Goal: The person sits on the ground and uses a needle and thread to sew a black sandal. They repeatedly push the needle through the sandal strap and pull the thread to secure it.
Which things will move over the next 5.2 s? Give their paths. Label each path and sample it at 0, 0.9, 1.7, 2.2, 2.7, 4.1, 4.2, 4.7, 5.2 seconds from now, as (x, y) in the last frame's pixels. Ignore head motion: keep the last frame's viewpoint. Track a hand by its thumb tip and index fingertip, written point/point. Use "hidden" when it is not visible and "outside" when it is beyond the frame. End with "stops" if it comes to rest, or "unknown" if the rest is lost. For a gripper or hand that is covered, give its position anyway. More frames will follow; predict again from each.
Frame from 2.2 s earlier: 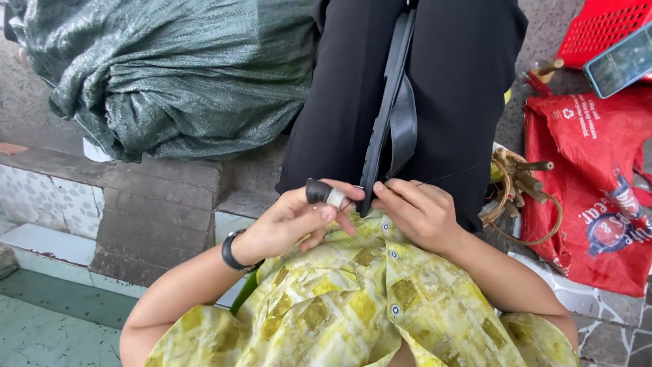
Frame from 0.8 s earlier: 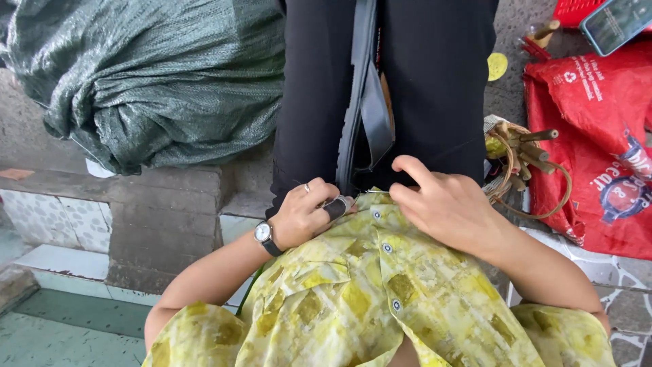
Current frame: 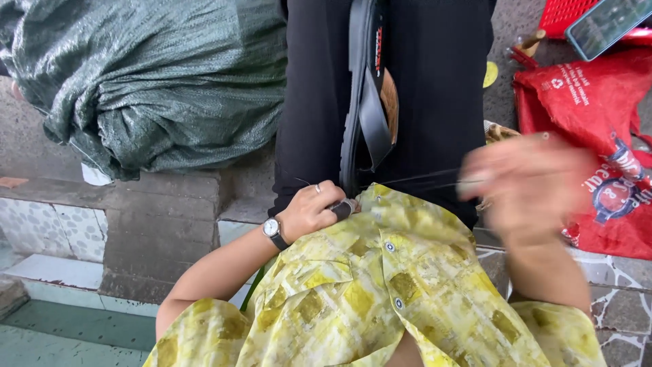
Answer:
black flip-flop sandal: (365, 94) (369, 85) (363, 86) (362, 86) (366, 79) (366, 83) (372, 81) (363, 80) (361, 78)
wooden-handled sewing awl: (479, 183) (395, 191) (371, 170) (369, 168) (366, 170) (365, 175) (366, 174) (362, 173) (380, 173)
thin black thread: (420, 178) (450, 126) (437, 137) (437, 137) (437, 137) hidden hidden hidden hidden
left hand: (350, 209)/(334, 213) (321, 120)/(347, 149) (344, 181)/(337, 112) (342, 180)/(337, 117) (354, 184)/(337, 116) (344, 194)/(318, 146) (330, 189)/(318, 182) (332, 182)/(328, 157) (349, 187)/(334, 199)
right hand: (482, 172)/(484, 162) (381, 193)/(370, 188) (377, 181)/(355, 162) (378, 177)/(352, 160) (368, 175)/(358, 162) (368, 182)/(358, 167) (369, 180)/(360, 164) (371, 175)/(354, 163) (386, 185)/(377, 175)

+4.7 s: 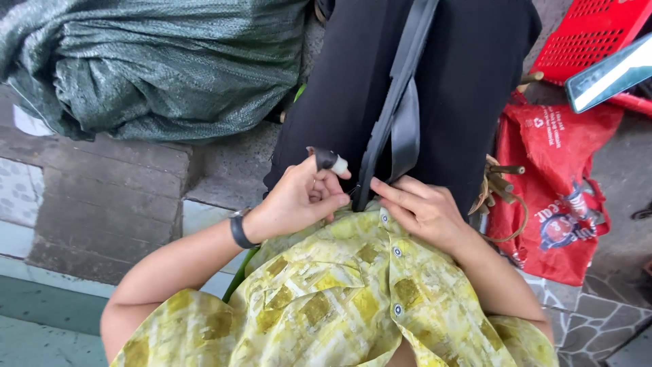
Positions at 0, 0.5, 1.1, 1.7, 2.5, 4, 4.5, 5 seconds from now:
wooden-handled sewing awl: (378, 195) (397, 198) (400, 209) (407, 191) (381, 182) (517, 214) (395, 198) (499, 230)
thin black thread: hidden hidden (359, 201) (360, 151) hidden (442, 194) (455, 141) (452, 143)
left hand: (346, 199)/(347, 173) (370, 213)/(349, 220) (356, 196)/(338, 210) (338, 62)/(330, 74) (373, 197)/(371, 126) (370, 215)/(363, 209) (370, 207)/(359, 199) (368, 213)/(352, 204)
right hand: (387, 198)/(372, 183) (400, 211)/(393, 199) (389, 218)/(379, 183) (409, 202)/(386, 180) (384, 187)/(373, 169) (527, 190)/(522, 179) (394, 204)/(393, 194) (444, 221)/(444, 217)

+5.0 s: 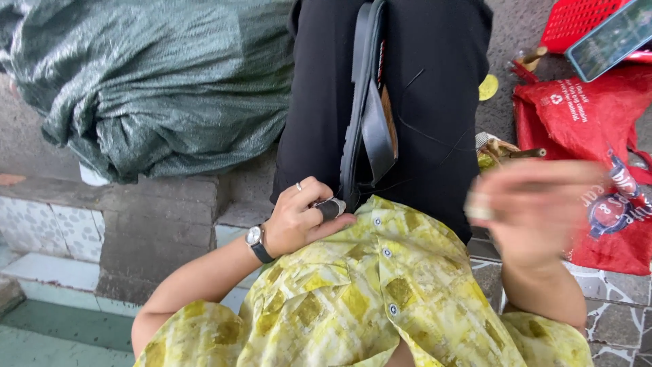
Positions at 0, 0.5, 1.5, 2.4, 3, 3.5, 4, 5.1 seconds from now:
black flip-flop sandal: (368, 105) (362, 105) (365, 106) (372, 91) (363, 106) (377, 112) (371, 99) (365, 99)
wooden-handled sewing awl: (481, 212) (386, 207) (382, 209) (557, 144) (382, 178) (406, 185) (424, 183) (382, 178)
thin black thread: (423, 133) (419, 131) (403, 203) (416, 171) (451, 162) (451, 162) (451, 162) hidden
left hand: (351, 212)/(335, 206) (343, 205)/(331, 200) (339, 206)/(314, 200) (312, 95)/(296, 55) (364, 195)/(342, 138) (378, 196)/(358, 142) (369, 203)/(346, 128) (356, 194)/(341, 134)
right hand: (426, 210)/(424, 206) (384, 208)/(380, 207) (371, 229)/(360, 181) (523, 149)/(536, 129) (375, 160)/(377, 150) (398, 198)/(394, 142) (409, 191)/(400, 155) (395, 180)/(357, 163)

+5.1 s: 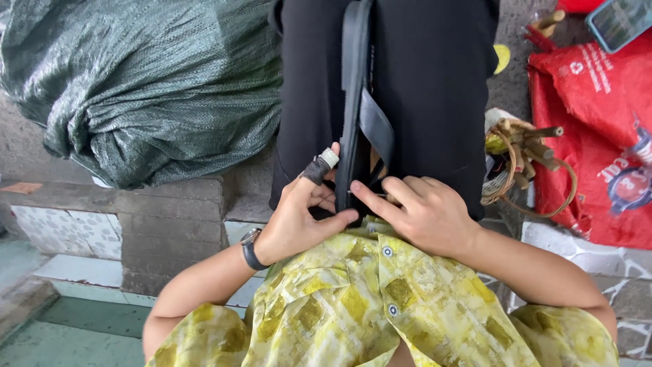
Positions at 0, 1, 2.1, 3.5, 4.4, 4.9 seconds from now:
wooden-handled sewing awl: (381, 196) (365, 198) hidden (380, 180) (383, 186) (395, 192)
thin black thread: hidden (342, 191) hidden hidden (343, 192) (367, 192)
left hand: (355, 214)/(335, 150) (337, 205)/(335, 179) (353, 223)/(321, 194) (351, 197)/(335, 124) (339, 200)/(336, 168) (365, 201)/(357, 198)
right hand: (396, 196)/(354, 182) (364, 204)/(353, 188) (602, 145)/(589, 140) (378, 189)/(357, 171) (385, 189)/(360, 173) (402, 202)/(393, 187)

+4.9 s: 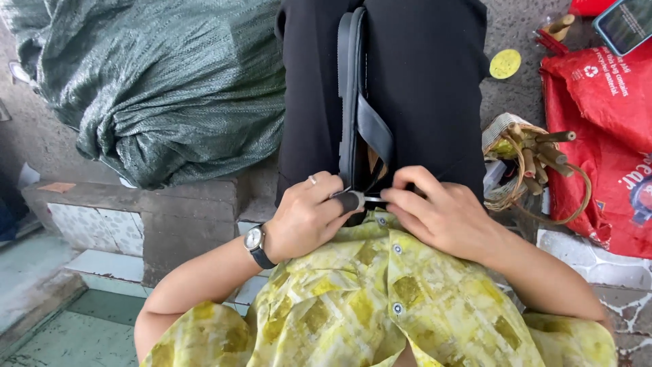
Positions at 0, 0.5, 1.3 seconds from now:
wooden-handled sewing awl: (389, 201) (389, 193) (388, 179)
thin black thread: (365, 200) (337, 187) (325, 158)
left hand: (358, 208)/(352, 205) (345, 209)/(316, 185) (310, 124)/(289, 75)
right hand: (395, 210)/(387, 196) (477, 193)/(467, 163) (395, 187)/(369, 169)

